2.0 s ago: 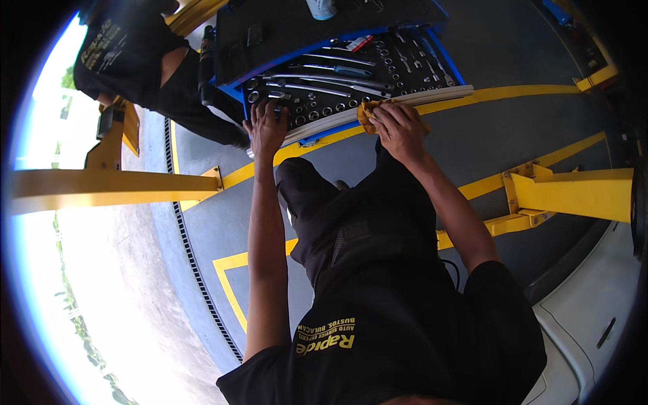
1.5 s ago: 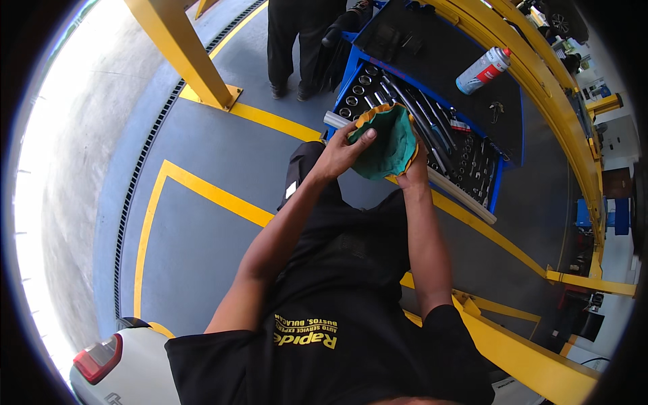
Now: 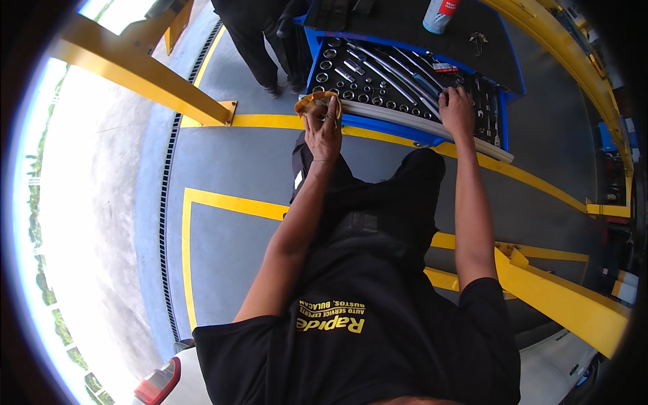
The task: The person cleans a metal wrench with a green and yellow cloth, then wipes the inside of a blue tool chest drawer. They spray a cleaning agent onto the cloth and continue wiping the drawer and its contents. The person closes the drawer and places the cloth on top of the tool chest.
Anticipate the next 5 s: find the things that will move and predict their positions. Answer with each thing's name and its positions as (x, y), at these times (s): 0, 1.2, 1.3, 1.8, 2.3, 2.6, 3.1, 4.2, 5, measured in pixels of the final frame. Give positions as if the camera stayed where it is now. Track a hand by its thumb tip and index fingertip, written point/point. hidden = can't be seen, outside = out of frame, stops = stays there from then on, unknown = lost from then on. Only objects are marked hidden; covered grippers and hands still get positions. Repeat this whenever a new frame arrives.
green and yellow cloth: (318, 105) (337, 98) (364, 101) (320, 97) (340, 104) (304, 104) (332, 121) (374, 123) (349, 109)
left hand: (337, 118)/(339, 98) (374, 114)/(373, 96) (394, 120)/(396, 102) (349, 110)/(351, 97) (361, 110)/(360, 101) (313, 97)/(315, 88) (314, 107)/(309, 111) (358, 113)/(358, 111) (333, 101)/(338, 103)
right hand: (443, 94)/(448, 93) (444, 92)/(448, 92) (445, 92)/(449, 92) (442, 93)/(446, 93) (444, 95)/(446, 95) (441, 94)/(444, 93) (442, 95)/(446, 95) (446, 94)/(450, 92) (458, 92)/(458, 91)

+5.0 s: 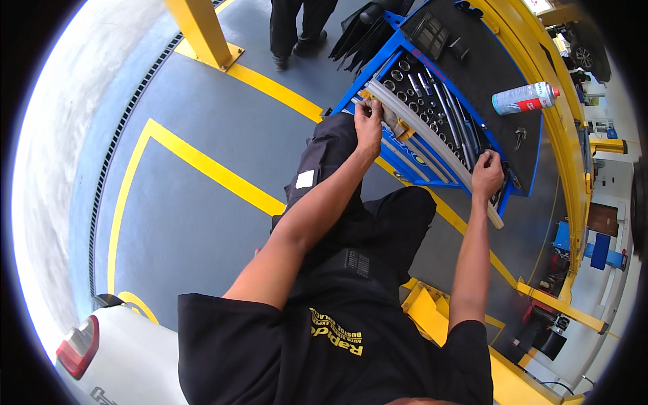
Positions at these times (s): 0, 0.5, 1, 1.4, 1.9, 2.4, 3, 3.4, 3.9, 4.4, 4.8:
green and yellow cloth: (385, 114) (400, 147) (410, 152) (404, 171) (401, 155) (426, 168) (434, 127) (470, 174) (410, 135) (406, 119) (402, 116)
brake cleaner spray can: (524, 98) (524, 98) (524, 98) (524, 98) (524, 98) (524, 98) (524, 98) (524, 98) (524, 98) (512, 141) (412, 177)
blue drawer with sockets and ratchets: (435, 124) (443, 135) (443, 135) (443, 135) (438, 131) (446, 123) stops
left hand: (376, 98)/(375, 103) (391, 133)/(386, 137) (403, 155)/(399, 153) (398, 184)/(397, 170) (402, 135)/(400, 121) (392, 120)/(396, 110) (388, 104)/(385, 104) (384, 113)/(379, 116) (403, 111)/(411, 116) (378, 94)/(410, 102) (382, 97)/(409, 98)
right hand: (487, 151)/(486, 150) (431, 165)/(437, 159) (413, 167)/(424, 160) (408, 167)/(407, 161) (409, 156)/(411, 151) (432, 170)/(432, 169) (436, 122)/(444, 127) (476, 172)/(481, 171) (479, 135)/(499, 137) (502, 130)/(544, 136) (400, 167)/(432, 140)

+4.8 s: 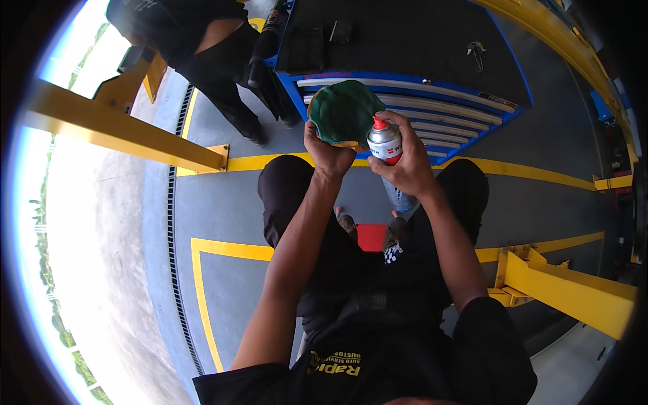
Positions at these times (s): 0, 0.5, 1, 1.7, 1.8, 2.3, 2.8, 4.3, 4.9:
green and yellow cloth: (344, 113) (339, 122) (336, 122) (334, 126) (333, 125) (332, 121) (330, 122) (331, 93) (336, 92)
brake cleaner spray can: (391, 160) (384, 172) (383, 170) (392, 177) (395, 169) (395, 165) (396, 166) (457, 21) (449, 32)
left hand: (314, 112)/(337, 94) (306, 112)/(334, 97) (307, 113)/(333, 99) (299, 115)/(333, 99) (297, 116)/(332, 98) (303, 112)/(333, 98) (300, 113)/(330, 100) (310, 89)/(310, 89) (332, 89)/(330, 90)
right hand: (372, 159)/(380, 113) (361, 165)/(363, 127) (360, 162)/(366, 124) (370, 165)/(375, 125) (371, 165)/(375, 124) (374, 160)/(378, 120) (375, 160)/(380, 119) (431, 33)/(465, 30) (338, 123)/(335, 101)

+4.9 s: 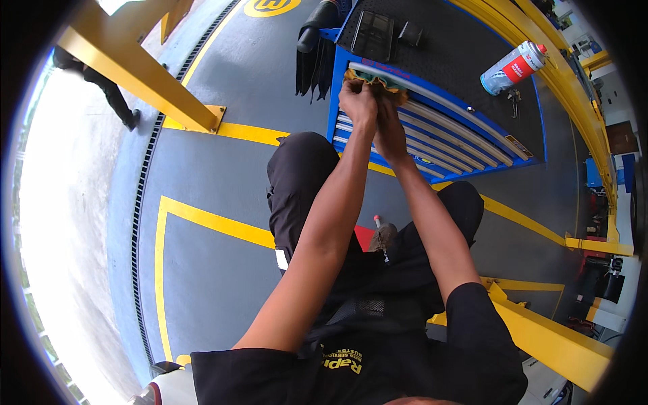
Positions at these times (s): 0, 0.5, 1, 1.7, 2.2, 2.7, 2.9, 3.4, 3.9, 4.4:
green and yellow cloth: (377, 87) (381, 98) (504, 160) (506, 172) (477, 148) (426, 139) (497, 173) (471, 157) (451, 153) (444, 152)
blue drawer with a row of wrenches: (437, 119) (437, 119) (437, 119) (437, 119) (431, 120) (430, 137) (434, 134) (434, 131) (433, 131) (425, 127)
left hand: (373, 83)/(369, 83) (328, 49)/(329, 45) (278, 89)/(281, 84) (370, 114)/(368, 115) (362, 89)/(368, 90) (352, 109)/(353, 112) (334, 93)/(329, 90) (389, 119)/(389, 109) (385, 117)/(387, 111) (379, 117)/(385, 110)
right hand: (369, 119)/(374, 96) (396, 101)/(394, 89) (498, 146)/(503, 152) (507, 162)/(515, 163) (471, 144)/(485, 134) (416, 142)/(416, 120) (486, 170)/(490, 158) (469, 153)/(476, 153) (456, 153)/(461, 157) (452, 152)/(457, 154)

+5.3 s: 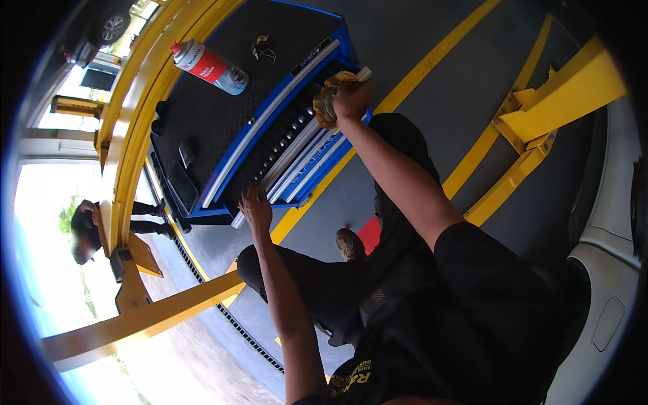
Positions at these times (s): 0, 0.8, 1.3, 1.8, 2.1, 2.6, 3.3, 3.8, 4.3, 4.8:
green and yellow cloth: (335, 98) (351, 90) (339, 115) (346, 97) (360, 88) (350, 98) (365, 86) (316, 145) (329, 112) (324, 120)
blue drawer with a row of wrenches: (288, 145) (291, 142) (294, 136) (293, 140) (293, 140) (290, 143) (297, 136) (294, 134) (250, 196) (250, 196)
left hand: (263, 186)/(257, 178) (265, 186)/(261, 177) (266, 182)/(262, 173) (265, 183)/(261, 175) (267, 188)/(263, 179) (264, 186)/(259, 178) (267, 182)/(263, 174) (265, 181)/(261, 172) (180, 245)/(174, 206) unknown
right hand: (345, 84)/(356, 81) (361, 78)/(369, 73) (356, 95)/(358, 96) (359, 84)/(365, 82) (368, 78)/(369, 77) (362, 85)/(364, 80) (381, 76)/(379, 76) (327, 120)/(321, 125) (313, 106)/(317, 99) (282, 132)/(287, 128)

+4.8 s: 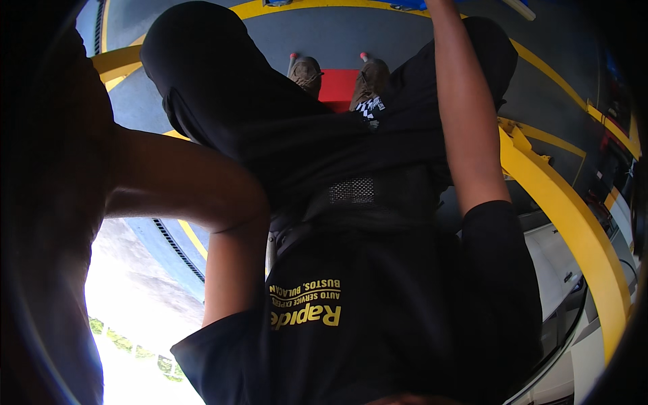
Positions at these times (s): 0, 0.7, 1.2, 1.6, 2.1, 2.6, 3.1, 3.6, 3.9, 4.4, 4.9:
green and yellow cloth: outside outside outside outside outside outside outside outside outside (487, 1) outside
blue drawer with a row of wrenches: (514, 6) outside outside outside outside outside outside outside outside outside outside
right hand: outside outside outside outside outside outside outside outside outside (475, 7)/outside outside

